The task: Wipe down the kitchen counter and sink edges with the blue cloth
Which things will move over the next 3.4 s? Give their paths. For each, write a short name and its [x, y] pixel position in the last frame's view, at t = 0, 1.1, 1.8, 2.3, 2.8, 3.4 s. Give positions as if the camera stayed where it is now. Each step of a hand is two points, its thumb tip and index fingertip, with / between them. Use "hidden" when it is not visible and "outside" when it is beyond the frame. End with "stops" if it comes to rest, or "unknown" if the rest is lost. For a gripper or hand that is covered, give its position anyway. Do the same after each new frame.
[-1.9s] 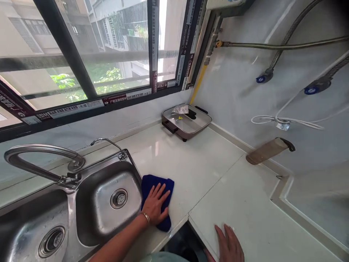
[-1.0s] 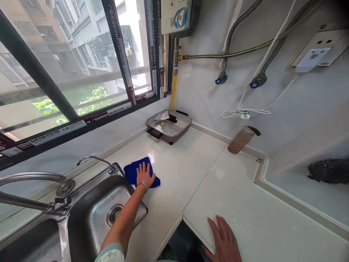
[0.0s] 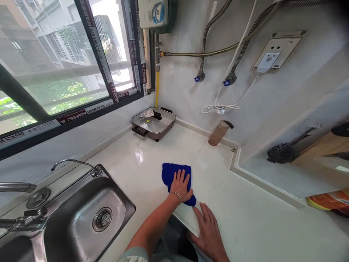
blue cleaning cloth: [178, 182] [146, 191] [151, 161] [165, 158] [185, 181] [170, 194]
left hand: [193, 191]/[189, 174] [151, 203]/[158, 190] [162, 164]/[160, 154] [176, 163]/[173, 153] [200, 193]/[198, 176] [179, 208]/[184, 192]

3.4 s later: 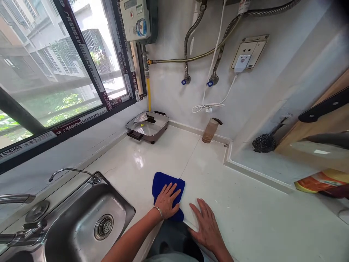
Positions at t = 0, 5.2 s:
blue cleaning cloth: [168, 194] [150, 157]
left hand: [177, 206]/[181, 190] [161, 159]/[157, 150]

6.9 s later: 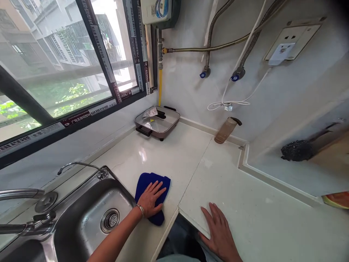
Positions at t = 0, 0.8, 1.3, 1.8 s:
blue cleaning cloth: [152, 194] [193, 181] [182, 164] [142, 166]
left hand: [161, 205]/[166, 189] [205, 192]/[207, 179] [193, 170]/[193, 160] [153, 166]/[150, 158]

